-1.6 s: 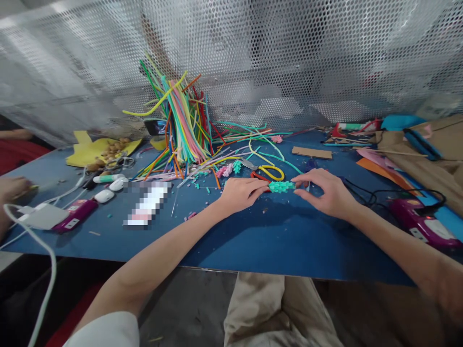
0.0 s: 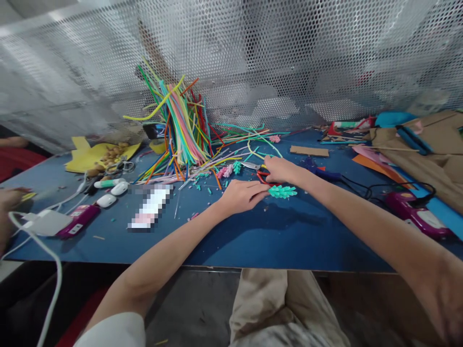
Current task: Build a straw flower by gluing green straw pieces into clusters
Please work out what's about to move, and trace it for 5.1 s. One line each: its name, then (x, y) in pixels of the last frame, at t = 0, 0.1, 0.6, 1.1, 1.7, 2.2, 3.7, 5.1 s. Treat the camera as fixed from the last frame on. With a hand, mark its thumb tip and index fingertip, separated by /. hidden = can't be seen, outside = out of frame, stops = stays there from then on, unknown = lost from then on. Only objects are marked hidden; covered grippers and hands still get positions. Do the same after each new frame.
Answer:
green flower cluster on a thin stem: (282, 192) (281, 189) (276, 183) (274, 181) (274, 179) (274, 184) (276, 186) (272, 175)
scissors with red and yellow handles: (260, 171) (266, 167) (316, 155) (317, 176) (316, 183) (314, 186) (313, 188) (315, 184)
left hand: (268, 194)/(268, 189) (266, 192)/(268, 185) (264, 186)/(264, 181) (262, 184)/(264, 178) (260, 183)/(262, 178) (261, 186)/(266, 178) (261, 188)/(267, 180) (258, 181)/(261, 177)
right hand: (269, 178)/(267, 165) (273, 173)/(274, 164) (304, 163)/(313, 164) (309, 188)/(317, 177) (309, 197)/(322, 187) (306, 203)/(320, 193) (306, 198)/(323, 197) (307, 194)/(319, 186)

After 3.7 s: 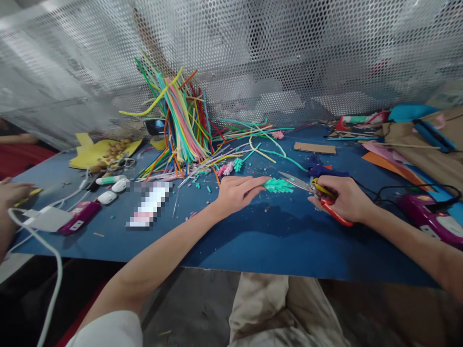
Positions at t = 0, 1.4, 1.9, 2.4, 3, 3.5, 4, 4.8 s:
green flower cluster on a thin stem: (278, 186) (274, 175) stops
scissors with red and yellow handles: (318, 191) (321, 186) (317, 185) (317, 184) (316, 187) (320, 189) (320, 181) (318, 182)
right hand: (310, 199)/(329, 199) (312, 195)/(325, 187) (311, 193)/(323, 186) (311, 192)/(323, 184) (309, 194)/(323, 190) (313, 191)/(330, 195) (312, 190)/(328, 182) (316, 187)/(326, 179)

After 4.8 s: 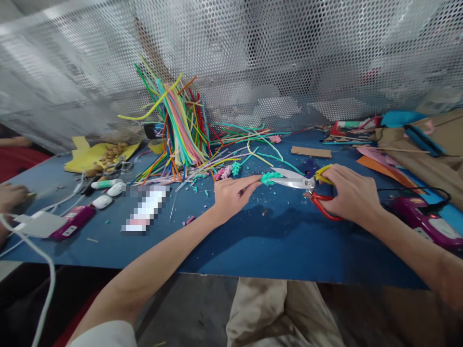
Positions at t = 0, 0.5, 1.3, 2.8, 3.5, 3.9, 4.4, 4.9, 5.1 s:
green flower cluster on a thin stem: (271, 178) (271, 180) (271, 181) (276, 179) (275, 178) (278, 185) (278, 187) (277, 189) (276, 192)
scissors with red and yellow handles: (315, 185) (313, 189) (313, 188) (323, 180) (290, 196) (289, 201) stops
left hand: (258, 184)/(261, 179) (259, 185)/(262, 180) (258, 186)/(262, 182) (259, 186)/(262, 181) (257, 184)/(259, 179) (263, 189)/(265, 185) (264, 190)/(267, 186) (270, 197)/(270, 184) (272, 200)/(273, 186)
right hand: (313, 190)/(322, 182) (312, 194)/(322, 188) (312, 194)/(318, 185) (314, 185)/(334, 192) (295, 202)/(297, 195) (292, 203)/(280, 177) (289, 194)/(280, 185) (290, 195)/(282, 189) (288, 196)/(281, 191)

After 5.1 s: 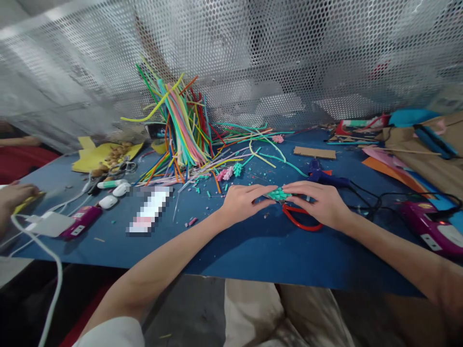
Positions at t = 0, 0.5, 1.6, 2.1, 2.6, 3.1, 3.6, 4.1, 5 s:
green flower cluster on a thin stem: (279, 195) (280, 196) (283, 223) stops
scissors with red and yellow handles: (291, 205) (291, 205) (341, 159) (339, 158) (338, 166) stops
dark blue hot glue gun: (321, 175) (321, 175) (321, 175) (321, 175) (318, 183) (316, 183) (328, 169) (298, 199) (304, 197)
small green straw piece: hidden hidden hidden (251, 188) (251, 188) (251, 188) (272, 192) (283, 195) (293, 189)
left hand: (274, 202)/(276, 188) (272, 201)/(274, 192) (262, 195)/(260, 193) (228, 168)/(219, 169) (233, 182)/(223, 186) (249, 184)/(249, 181) (269, 194)/(265, 192) (276, 197)/(276, 195) (273, 192)/(265, 192)
right hand: (291, 199)/(283, 194) (294, 209)/(287, 190) (344, 163)/(353, 152) (350, 160)/(356, 150) (322, 182)/(321, 169) (325, 186)/(320, 173) (331, 173)/(336, 163) (290, 201)/(298, 193) (298, 190)/(308, 188)

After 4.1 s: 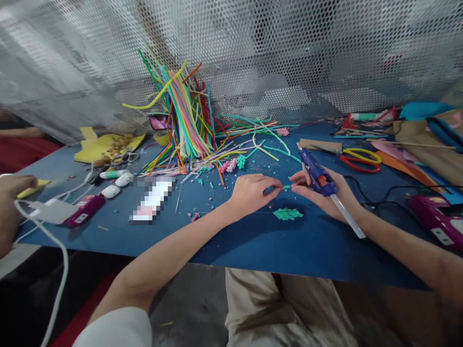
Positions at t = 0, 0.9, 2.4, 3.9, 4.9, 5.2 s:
small green straw piece: (287, 187) (297, 181) (275, 174) (280, 183) stops
left hand: (280, 189)/(279, 187) (276, 184)/(268, 184) (276, 180)/(273, 179) (281, 188)/(279, 189) (280, 188)/(278, 187) (284, 188)/(282, 187)
right hand: (295, 192)/(303, 185) (303, 181)/(313, 180) (323, 182)/(315, 190) (317, 184)/(316, 197) unknown

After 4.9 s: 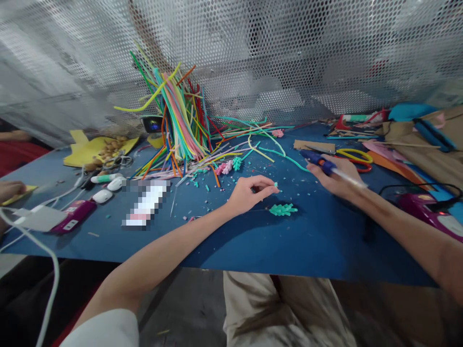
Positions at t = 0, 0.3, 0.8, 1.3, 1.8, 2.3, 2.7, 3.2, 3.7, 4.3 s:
green flower cluster on a thin stem: (283, 209) (283, 209) (283, 209) (283, 209) (284, 201) (285, 188) (287, 190) (288, 189) (288, 183) (282, 176)
small green straw piece: (276, 185) (278, 185) (283, 192) (302, 175) (309, 168) (301, 188) (300, 191) (299, 191) hidden hidden
left hand: (276, 189)/(274, 189) (280, 189)/(278, 188) (283, 193)/(283, 190) (283, 207)/(281, 194) (275, 204)/(276, 197) (273, 191)/(276, 185) (275, 193)/(279, 185) (275, 194)/(280, 187) (272, 189)/(273, 183) (267, 183)/(267, 180)

